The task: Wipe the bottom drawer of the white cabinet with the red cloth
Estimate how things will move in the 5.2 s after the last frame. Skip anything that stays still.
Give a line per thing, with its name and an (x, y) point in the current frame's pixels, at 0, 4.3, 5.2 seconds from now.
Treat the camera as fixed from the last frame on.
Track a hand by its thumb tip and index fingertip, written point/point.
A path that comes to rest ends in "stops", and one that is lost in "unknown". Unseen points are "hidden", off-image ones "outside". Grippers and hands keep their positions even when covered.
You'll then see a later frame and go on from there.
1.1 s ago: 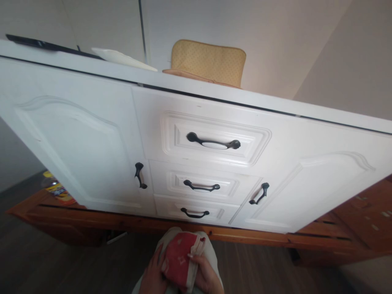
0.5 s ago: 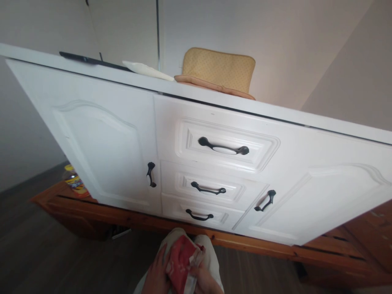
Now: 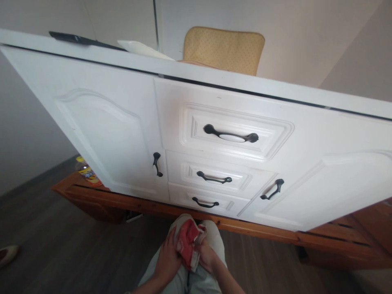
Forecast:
red cloth with white border: (189, 243) (189, 255) (198, 260)
left hand: (180, 250)/(179, 230) (180, 253)/(187, 248) (197, 223)/(204, 211)
right hand: (190, 245)/(190, 231) (186, 267)/(191, 243) (212, 267)/(199, 249)

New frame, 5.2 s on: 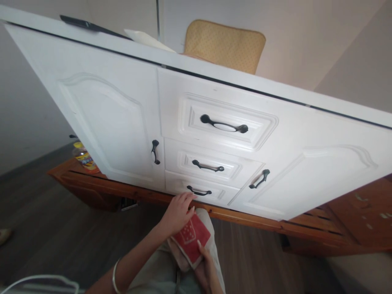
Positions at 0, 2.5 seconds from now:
red cloth with white border: (190, 239) (213, 177)
left hand: (191, 206)/(198, 197) (178, 248)/(190, 249)
right hand: (203, 244)/(192, 231) (218, 182)/(211, 182)

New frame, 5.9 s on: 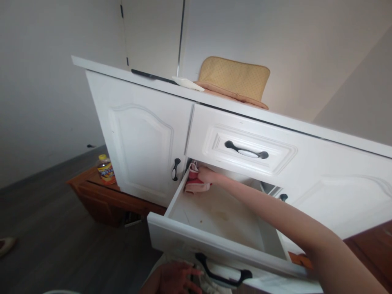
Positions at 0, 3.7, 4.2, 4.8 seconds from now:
red cloth with white border: (196, 179) (252, 261) (300, 195) (183, 172)
white drawer with black handle: (223, 268) (224, 187) stops
left hand: (189, 267)/(202, 275) (223, 185)/(222, 187) (197, 245)/(196, 255) (193, 260)/(195, 264)
right hand: (197, 181)/(194, 180) (260, 260)/(252, 256) (277, 198)/(293, 194) (187, 186)/(179, 174)

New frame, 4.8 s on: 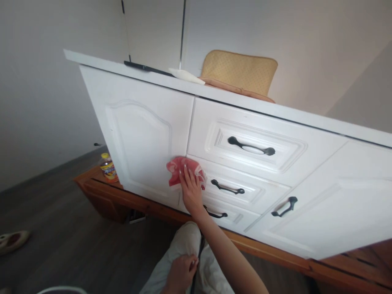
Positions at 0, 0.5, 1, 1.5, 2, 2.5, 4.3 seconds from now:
red cloth with white border: (184, 171) (254, 208) (236, 245) (208, 278) (207, 283) (208, 287) outside
white drawer with black handle: (216, 213) (216, 213) (216, 213) (215, 212) (214, 212) (214, 212) (208, 282)
left hand: (195, 261)/(197, 265) (194, 262)/(196, 267) (201, 243)/(201, 251) (216, 216)/(217, 216) (214, 217)/(216, 217) (214, 218)/(216, 216) outside/(212, 291)
right hand: (188, 186)/(180, 173) (251, 222)/(243, 206) (247, 250)/(241, 242) (227, 281)/(219, 272) (224, 290)/(216, 275) (222, 291)/(216, 278) outside

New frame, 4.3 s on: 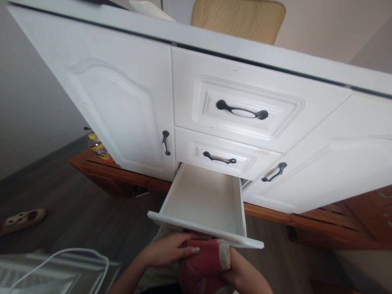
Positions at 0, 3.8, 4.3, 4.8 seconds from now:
red cloth with white border: (204, 263) (199, 179) (197, 195) (196, 217)
left hand: (197, 250)/(206, 239) (184, 232)/(191, 239) stops
right hand: (214, 272)/(206, 246) (202, 184)/(200, 184) unknown

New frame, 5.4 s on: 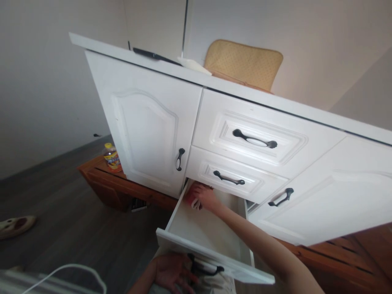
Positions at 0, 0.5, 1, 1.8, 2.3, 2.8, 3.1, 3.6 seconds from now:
red cloth with white border: (194, 197) (212, 219) (234, 247) (244, 255) (250, 260) (255, 242) (224, 201) (182, 189)
white drawer with black handle: (206, 261) (206, 261) (206, 261) (207, 254) (211, 215) (214, 202) stops
left hand: (186, 259)/(195, 269) (188, 258)/(196, 272) (185, 256)/(194, 267) (205, 256)/(208, 257) (213, 214)/(213, 214) (214, 201)/(211, 209) (198, 223)/(197, 219) (189, 233)/(191, 219)

